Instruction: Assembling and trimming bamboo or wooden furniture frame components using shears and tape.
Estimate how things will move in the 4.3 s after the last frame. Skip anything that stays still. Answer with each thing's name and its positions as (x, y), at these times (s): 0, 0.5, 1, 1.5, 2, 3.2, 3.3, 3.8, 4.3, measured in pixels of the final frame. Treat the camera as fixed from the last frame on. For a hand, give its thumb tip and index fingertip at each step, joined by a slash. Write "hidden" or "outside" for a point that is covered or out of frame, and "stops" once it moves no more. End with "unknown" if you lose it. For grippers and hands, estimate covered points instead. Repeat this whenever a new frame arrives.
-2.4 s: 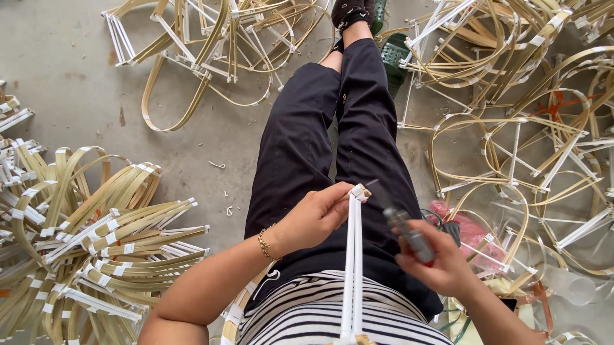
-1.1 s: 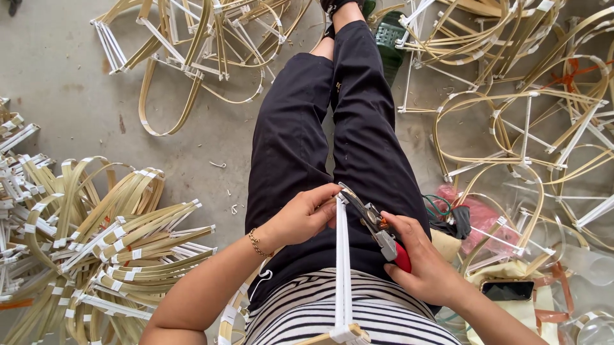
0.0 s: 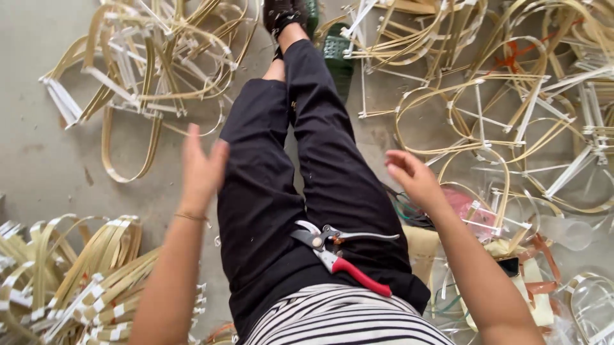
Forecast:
U-shaped bamboo frame with white crossbar: (438, 120) (427, 131) (429, 128) (389, 159) (339, 161) (354, 176) (337, 194) (335, 205) (258, 212)
U-shaped bamboo frame with white crossbar: hidden hidden (381, 110) (339, 19) (310, 14) stops
left hand: (221, 145)/(193, 125) (260, 164)/(240, 141) (299, 151)/(307, 153) (256, 149)/(302, 153) (278, 161)/(278, 140) (287, 199)/(278, 180) (278, 182)/(265, 156) (272, 162)/(265, 150) (243, 148)/(248, 139)
right hand: (387, 175)/(386, 158) (389, 165)/(397, 158) (436, 182)/(435, 175) (427, 218)/(425, 207) (385, 235)/(400, 169) (395, 193)/(390, 167) (382, 205)/(377, 176) (377, 241)/(376, 200) (346, 279)/(343, 212)

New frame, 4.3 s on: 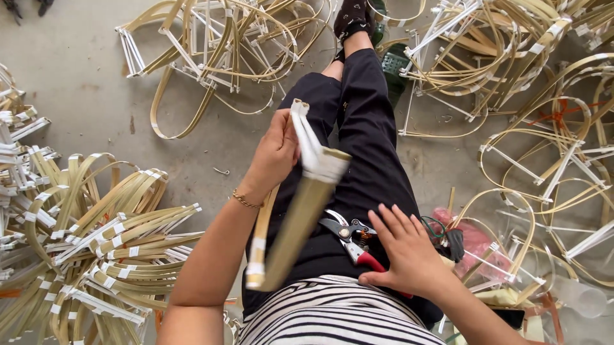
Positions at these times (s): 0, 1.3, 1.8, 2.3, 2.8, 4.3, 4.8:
red-handled pruning shears: (357, 245) (385, 241) (380, 246) (382, 249) (381, 252) (416, 181) (396, 189)
U-shaped bamboo frame with white crossbar: (297, 187) (314, 284) (308, 285) (306, 286) (305, 286) (312, 208) (307, 270)
left hand: (298, 124)/(304, 118) (337, 216)/(351, 208) (335, 223)/(347, 211) (334, 227)/(347, 215) (337, 229)/(349, 218) (281, 164)/(294, 137) (349, 211)/(354, 213)
right hand: (363, 273)/(376, 207) (392, 283)/(383, 226) (395, 278)/(384, 226) (396, 284)/(385, 229) (397, 282)/(388, 226) (387, 221)/(390, 183) (383, 231)/(381, 189)

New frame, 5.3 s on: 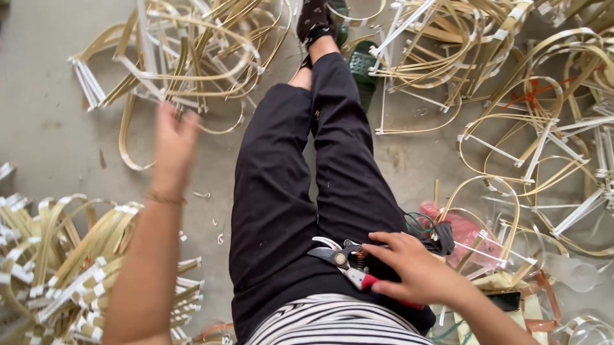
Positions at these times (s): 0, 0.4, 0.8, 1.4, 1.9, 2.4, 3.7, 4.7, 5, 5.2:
red-handled pruning shears: (355, 268) (376, 234) stops
U-shaped bamboo frame with white crossbar: (192, 58) (206, 22) (206, 22) hidden hidden hidden hidden hidden hidden hidden
U-shaped bamboo frame with white crossbar: (361, 8) (361, 8) (361, 8) (351, 36) (379, 133) (364, 140) (364, 195) (341, 195) (308, 170) (213, 42)
left hand: (198, 117)/(177, 100) (289, 151)/(274, 126) (293, 158)/(283, 138) (301, 152)/(291, 139) (311, 161)/(312, 141) (306, 177)/(306, 151) (297, 158)/(291, 133) (276, 142)/(280, 127) (225, 127)/(244, 127) (192, 105)/(187, 95)
right hand: (380, 280)/(367, 239) (378, 119)/(377, 107) (348, 45)/(348, 18) (358, 106)/(357, 102) (376, 248)/(394, 222) (405, 256)/(408, 223) (377, 250)/(373, 229) (391, 198)/(384, 182) (372, 174)/(369, 150) (399, 139)/(406, 117)

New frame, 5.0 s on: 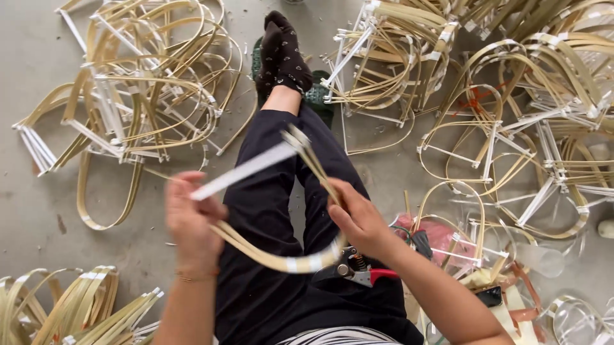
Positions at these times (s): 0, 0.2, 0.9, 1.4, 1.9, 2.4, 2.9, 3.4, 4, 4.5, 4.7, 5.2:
U-shaped bamboo frame with white crossbar: (273, 206) (156, 90) (210, 42) (210, 42) (210, 42) (210, 42) (210, 42) hidden hidden hidden hidden hidden
U-shaped bamboo frame with white crossbar: (378, 128) (378, 128) (371, 125) (400, 150) (313, 210) (306, 235) (295, 242) (264, 219) (347, 210) (97, 77) (105, 71) (105, 71)
U-shaped bamboo frame with white crossbar: hidden hidden hidden hidden hidden hidden hidden hidden (370, 94) (370, 94) (370, 94) (344, 188)
left hand: (172, 183)/(194, 179) (133, 163)/(128, 151) (253, 184)/(244, 170) (307, 190)/(281, 144) (244, 187)/(230, 166) (241, 199)/(232, 183) (241, 192)/(248, 195) (219, 184)/(231, 175) (288, 266)/(289, 216) (253, 200)/(219, 174) (258, 203)/(238, 181) (262, 200)/(252, 184)
right hand: (333, 209)/(328, 184) (357, 165)/(361, 142) (364, 160)/(369, 152) (461, 177)/(459, 150) (367, 198)/(373, 172) (359, 235)/(363, 204) (337, 275)/(346, 231) (354, 294)/(343, 247) (349, 218)/(339, 211) (399, 127)/(401, 118) (397, 105)/(403, 102) (393, 223)/(392, 205)

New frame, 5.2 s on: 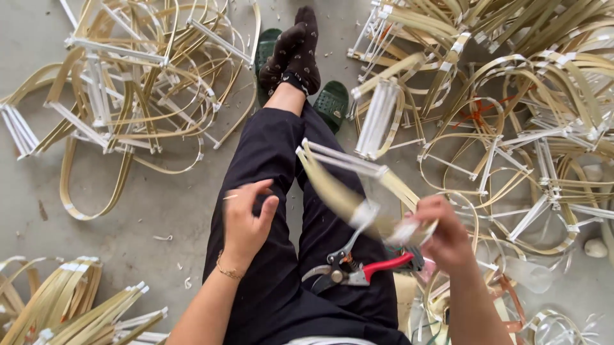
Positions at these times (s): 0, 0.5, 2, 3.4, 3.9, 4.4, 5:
U-shaped bamboo frame with white crossbar: (365, 192) (342, 211) (233, 163) hidden hidden hidden hidden
U-shaped bamboo frame with white crossbar: (389, 110) (373, 141) (373, 141) (369, 215) (361, 176) (347, 176) (329, 216)
left hand: (275, 195)/(264, 177) (282, 206)/(286, 189) (162, 181)/(157, 158) (298, 179)/(303, 162) (296, 184)/(289, 169) (294, 219)/(289, 190) (278, 230)/(262, 186)
right hand: (409, 231)/(408, 212) (388, 261)/(387, 203) (419, 203)/(414, 171) outside/(445, 265) (420, 149)/(421, 129) (399, 174)/(386, 161) (382, 206)/(369, 181)

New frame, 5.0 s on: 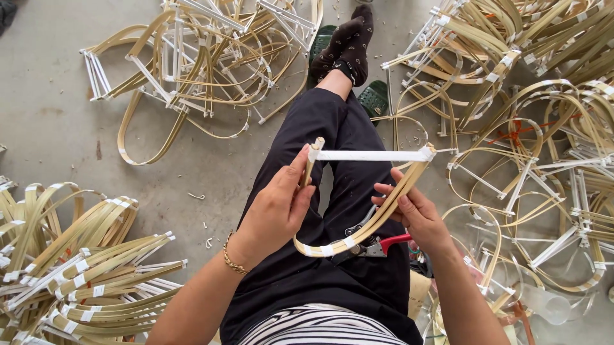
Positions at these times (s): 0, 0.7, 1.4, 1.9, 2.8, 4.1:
red-handled pruning shears: (369, 244) (369, 244) (369, 244) (369, 244) (373, 228) (365, 230)
U-shaped bamboo frame with white crossbar: (355, 192) (340, 211) (269, 248) (264, 264) (264, 212) (313, 276)
left hand: (311, 189)/(304, 145) (291, 156)/(291, 147) (310, 242)/(300, 245) (324, 272)/(315, 261) (293, 173)/(314, 152) (329, 213)/(341, 207)
right hand: (404, 195)/(394, 172) (365, 278)/(374, 235) (354, 247)/(349, 261) (342, 259)/(359, 274) (389, 253)/(381, 197) (368, 264)/(363, 223)

